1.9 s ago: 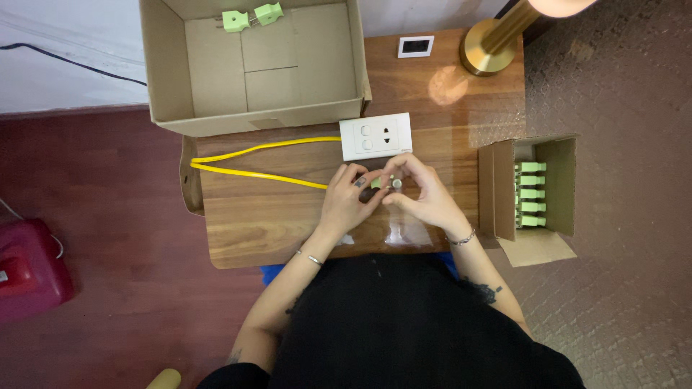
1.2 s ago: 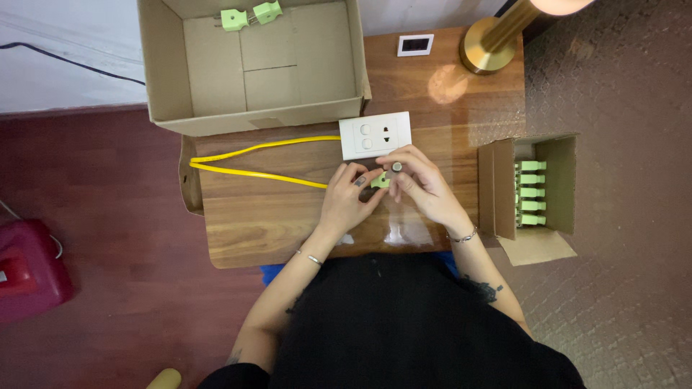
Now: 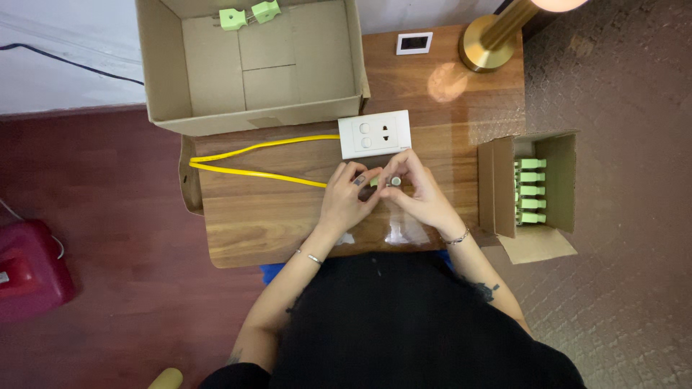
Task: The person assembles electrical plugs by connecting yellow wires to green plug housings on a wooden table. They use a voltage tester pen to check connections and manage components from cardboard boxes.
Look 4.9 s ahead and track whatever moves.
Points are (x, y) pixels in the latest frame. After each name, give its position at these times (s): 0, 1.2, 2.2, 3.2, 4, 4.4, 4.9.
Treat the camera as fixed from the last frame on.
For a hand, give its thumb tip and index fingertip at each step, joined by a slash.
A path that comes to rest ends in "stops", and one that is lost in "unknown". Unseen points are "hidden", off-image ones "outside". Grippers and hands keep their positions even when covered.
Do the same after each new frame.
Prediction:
voltage tester screwdriver: (395, 182) (395, 176) (443, 137) (437, 138) stops
metal plug prong: hidden hidden (398, 172) (397, 173) (399, 172) (397, 188) (398, 185)
metal plug prong: hidden hidden (399, 179) (398, 179) (400, 179) (397, 194) (398, 191)
left hand: (381, 188)/(379, 172) (384, 188)/(381, 172) (386, 187)/(381, 172) (384, 191)/(379, 174) (387, 188)/(382, 170) (384, 203)/(381, 182) (382, 200)/(380, 173)
right hand: (378, 193)/(386, 172) (381, 180)/(385, 169) (442, 154)/(445, 153) (404, 175)/(400, 168) (407, 174)/(402, 169) (401, 183)/(398, 176) (387, 196)/(387, 181)

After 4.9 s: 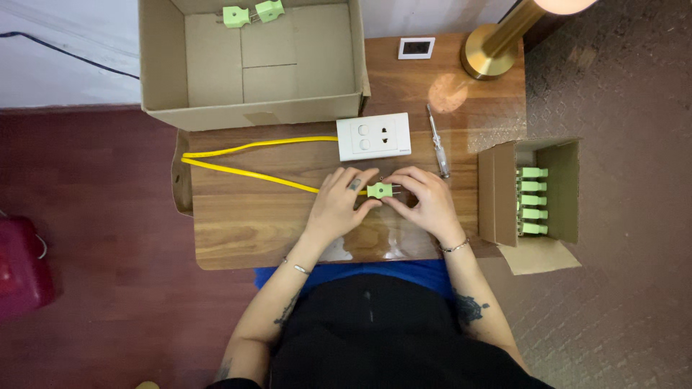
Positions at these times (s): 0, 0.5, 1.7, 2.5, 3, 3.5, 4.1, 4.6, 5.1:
green plug cover: (379, 190) (379, 190) (393, 170) (390, 175) (388, 173) (388, 174) (389, 172) (404, 167) (406, 164)
left hand: (379, 202)/(378, 174) (365, 196)/(360, 194) stops
right hand: (384, 198)/(385, 182) (384, 199)/(384, 182) (397, 178)/(397, 162) (401, 180)/(392, 168) (400, 178)/(392, 166) (402, 178)/(391, 169) (399, 178)/(391, 170) (411, 180)/(404, 171) (400, 184)/(396, 183)

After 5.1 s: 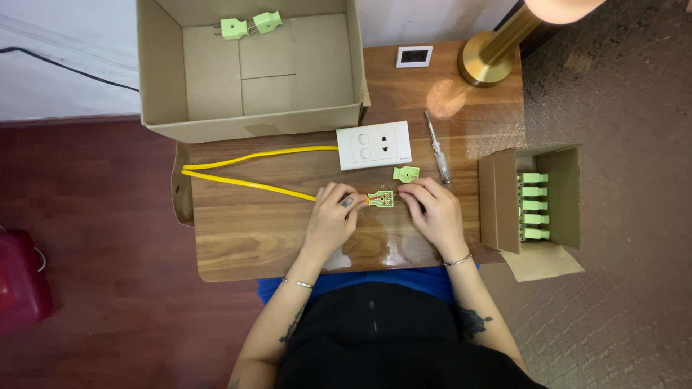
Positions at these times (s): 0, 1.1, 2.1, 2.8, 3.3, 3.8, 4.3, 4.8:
left hand: (368, 202)/(364, 202) (366, 200)/(364, 202) (364, 201)/(365, 202) (366, 201)/(365, 201) (365, 202)/(364, 201) (358, 206)/(363, 203) (345, 205)/(357, 201) (364, 185)/(373, 185)
right hand: (401, 193)/(397, 191) (402, 196)/(400, 198) (408, 192)/(407, 191) (398, 205)/(398, 203) (404, 198)/(405, 197) (395, 204)/(395, 193) (392, 207)/(392, 193) (390, 208)/(391, 193)

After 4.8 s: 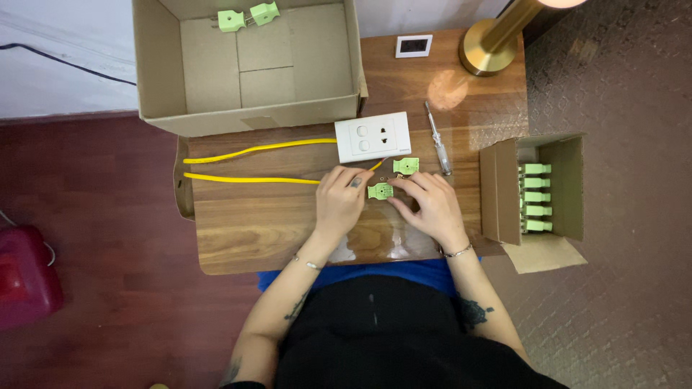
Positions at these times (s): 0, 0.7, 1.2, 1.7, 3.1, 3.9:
metal plug prong: hidden hidden hidden (404, 180) (391, 193) (394, 193)
left hand: (363, 177)/(373, 176) (353, 175)/(361, 170) (379, 204)/(377, 183) stops
right hand: (390, 200)/(391, 185) (390, 200)/(389, 186) (392, 198)/(393, 184) (410, 188)/(410, 186) (396, 193)/(398, 193) (404, 183)/(399, 178)

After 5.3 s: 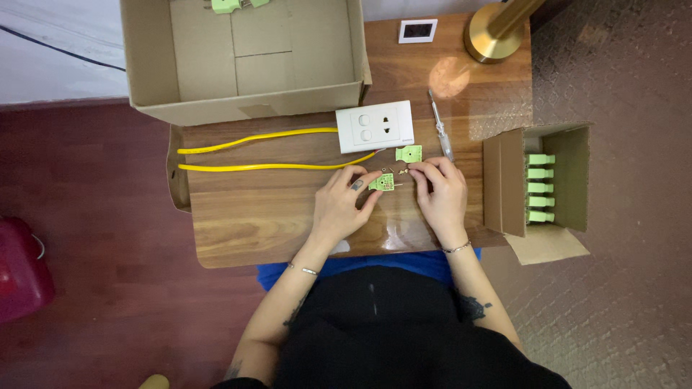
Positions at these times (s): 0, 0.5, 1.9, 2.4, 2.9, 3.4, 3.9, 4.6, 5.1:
green plug cover: (409, 153) (409, 153) (409, 153) (409, 153) (405, 155) (406, 161) (407, 161) (407, 159) (397, 170)
metal plug prong: (404, 171) (405, 173) (392, 180) (394, 179) (395, 178) (396, 179) (395, 178) (395, 178) hidden
right hand: (413, 170)/(411, 170) (413, 171)/(415, 175) (389, 185)/(391, 180) (401, 176)/(397, 170) (416, 167)/(407, 158) (408, 173)/(409, 160) (418, 165)/(416, 153) (406, 170)/(416, 151) (397, 183)/(403, 160)

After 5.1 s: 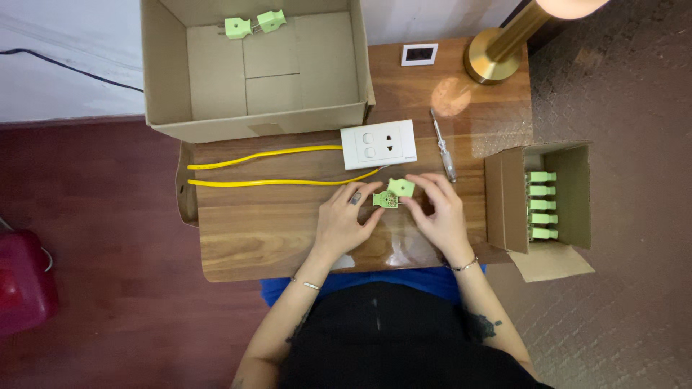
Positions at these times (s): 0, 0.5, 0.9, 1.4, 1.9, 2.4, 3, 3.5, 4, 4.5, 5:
green plug cover: (401, 187) (386, 198) (387, 198) (387, 200) (389, 196) (385, 198) (385, 199) (387, 197) (386, 196) (390, 197) (392, 197)
left hand: (381, 212)/(382, 186) (379, 212)/(381, 186) (379, 211)/(381, 186) (380, 208)/(379, 193) (382, 204)/(380, 196) (381, 213)/(382, 190) (375, 205)/(376, 189) (364, 196)/(364, 190) (367, 196)/(365, 193) (384, 203)/(382, 200) (386, 202)/(384, 198)
right hand: (401, 199)/(407, 177) (391, 209)/(392, 190) stops

